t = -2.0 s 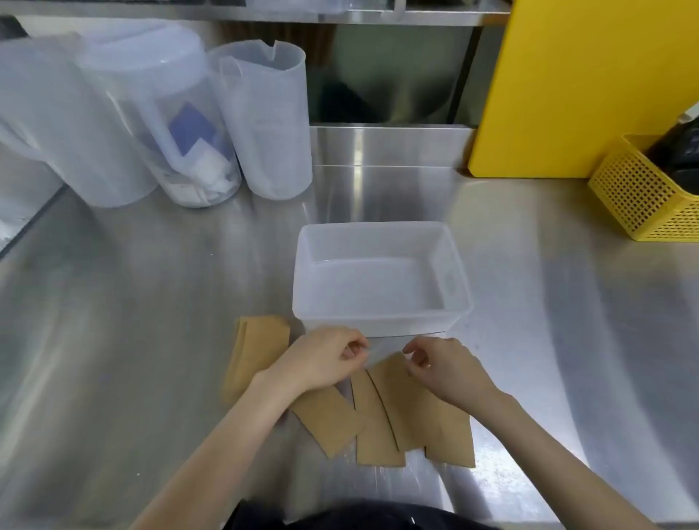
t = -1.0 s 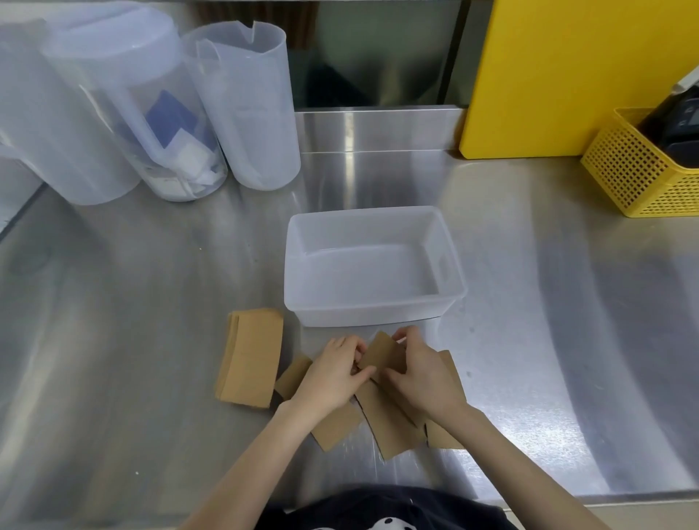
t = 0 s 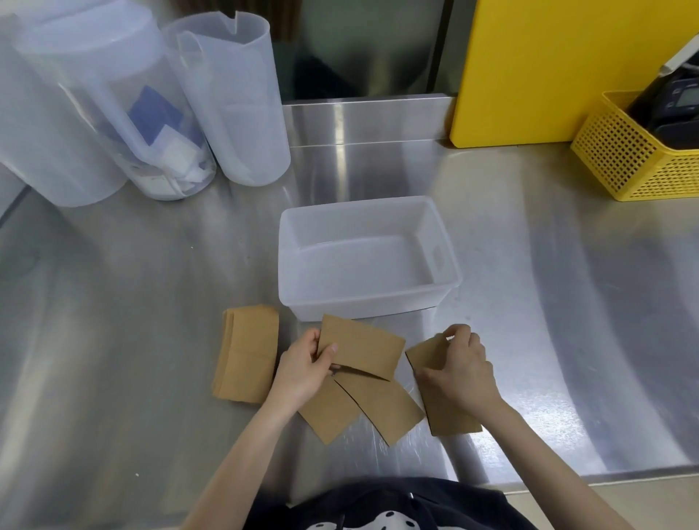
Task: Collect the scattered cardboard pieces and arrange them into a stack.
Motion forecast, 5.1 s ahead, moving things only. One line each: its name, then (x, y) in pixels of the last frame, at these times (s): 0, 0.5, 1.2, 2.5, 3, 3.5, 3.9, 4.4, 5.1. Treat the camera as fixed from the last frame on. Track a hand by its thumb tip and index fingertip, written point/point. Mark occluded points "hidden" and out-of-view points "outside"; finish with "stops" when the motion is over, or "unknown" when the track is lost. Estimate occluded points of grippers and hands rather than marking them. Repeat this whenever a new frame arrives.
brown cardboard piece: (442, 386) (415, 359) (373, 363) (289, 335) (301, 334) hidden hidden hidden hidden
brown cardboard piece: (381, 403) (381, 403) (381, 403) (385, 372) (329, 343) (313, 343) (258, 348) (249, 349) (268, 336)
brown cardboard piece: (323, 403) (323, 403) (323, 403) (323, 403) (323, 403) (323, 403) (323, 403) (320, 394) (387, 351)
left hand: (335, 341)/(335, 337) (333, 343)/(336, 332) (349, 347)/(351, 338) (261, 326)/(264, 318) (278, 328)/(285, 316) (281, 332)/(281, 317) (217, 342)/(216, 329) (211, 345)/(209, 333) (232, 329)/(229, 319)
right hand: (418, 367)/(445, 337) (402, 320)/(391, 310) (345, 330)/(343, 317) (393, 341)/(382, 331) (329, 321)/(320, 299) (315, 324)/(310, 304) (316, 348)/(330, 332) (297, 444)/(330, 398) (384, 384)/(383, 325)

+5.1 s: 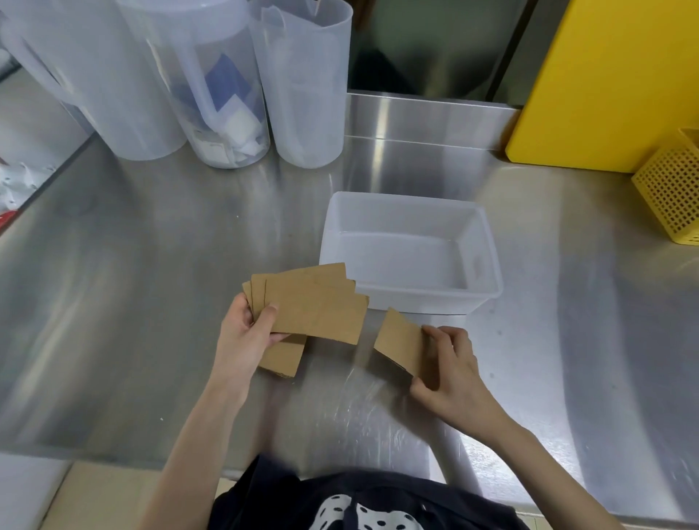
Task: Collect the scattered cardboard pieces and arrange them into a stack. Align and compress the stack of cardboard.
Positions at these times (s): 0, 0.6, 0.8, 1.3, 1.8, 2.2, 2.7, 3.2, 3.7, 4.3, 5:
brown cardboard piece: (413, 350) (374, 318) (375, 319) (396, 334) (399, 365) (397, 367) (397, 359) (343, 322) (286, 314) (283, 319) (284, 331)
left hand: (273, 298)/(274, 287) (329, 300)/(335, 291) (343, 304)/(343, 293) (363, 323)/(364, 310) (375, 371)/(378, 344) (376, 369)/(379, 342) (372, 352)/(371, 332) (317, 306)/(322, 275) (285, 284)/(287, 252) (287, 310)/(262, 295) (286, 326)/(260, 292)
right hand: (415, 379)/(417, 322) (384, 348)/(387, 295) (384, 353)/(385, 298) (414, 342)/(425, 296) (421, 371)/(425, 333) (425, 373)/(421, 337) (425, 362)/(420, 348) (372, 325)/(367, 311) (296, 324)/(311, 328) (293, 328)/(313, 317) (281, 338)/(286, 320)

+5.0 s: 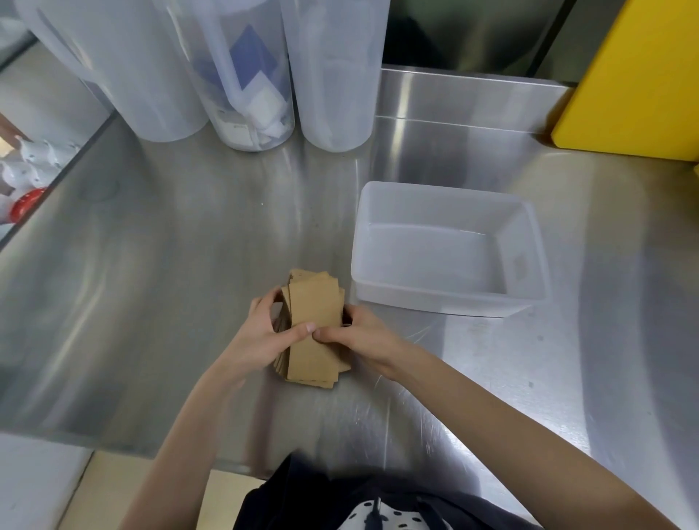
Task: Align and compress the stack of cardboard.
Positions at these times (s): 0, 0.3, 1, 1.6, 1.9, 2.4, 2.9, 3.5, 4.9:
brown cardboard piece: (315, 331) (315, 351) hidden hidden hidden hidden hidden hidden hidden
stack of brown cardboard pieces: (311, 332) (317, 341) (373, 347) (415, 340) (414, 345) (438, 343) (410, 351) (417, 356) (417, 356)
left hand: (319, 329)/(289, 287) (318, 355)/(292, 296) (372, 374)/(360, 314) (423, 376)/(402, 314) (417, 378)/(406, 332) (433, 386)/(414, 316) (404, 387)/(371, 312) (403, 384)/(365, 301) (396, 377)/(378, 316)
right hand: (312, 339)/(316, 318) (310, 363)/(320, 325) (365, 379)/(386, 307) (402, 380)/(443, 308) (404, 394)/(425, 317) (448, 381)/(451, 310) (428, 379)/(421, 313) (435, 388)/(448, 300) (441, 383)/(457, 317)

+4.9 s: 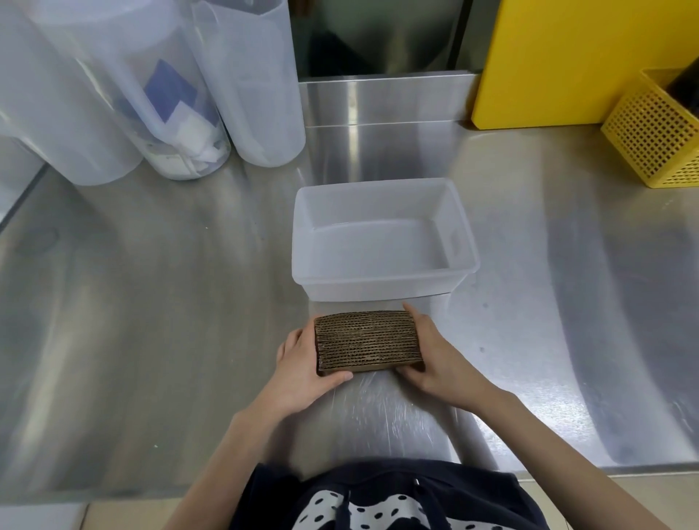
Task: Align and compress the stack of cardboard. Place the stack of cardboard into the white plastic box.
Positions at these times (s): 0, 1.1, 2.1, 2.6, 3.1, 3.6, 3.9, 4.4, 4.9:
stack of brown cardboard pieces: (367, 342) (370, 336) (362, 246) (351, 226) (342, 236) (339, 243) (340, 246) (343, 248) (323, 251)
left hand: (353, 367)/(329, 312) (343, 355)/(336, 309) (322, 234)/(329, 215) (339, 199)/(336, 193) (340, 205)/(321, 217) (336, 213)/(322, 215) (331, 203)/(332, 203) (296, 213)/(294, 203) (298, 221)/(297, 212)
right hand: (396, 364)/(401, 299) (402, 365)/(398, 313) (386, 268)/(389, 225) (366, 253)/(374, 236) (346, 261)/(357, 268) (334, 263)/(346, 268) (335, 254)/(351, 264) (347, 228)/(354, 239) (323, 231)/(330, 246)

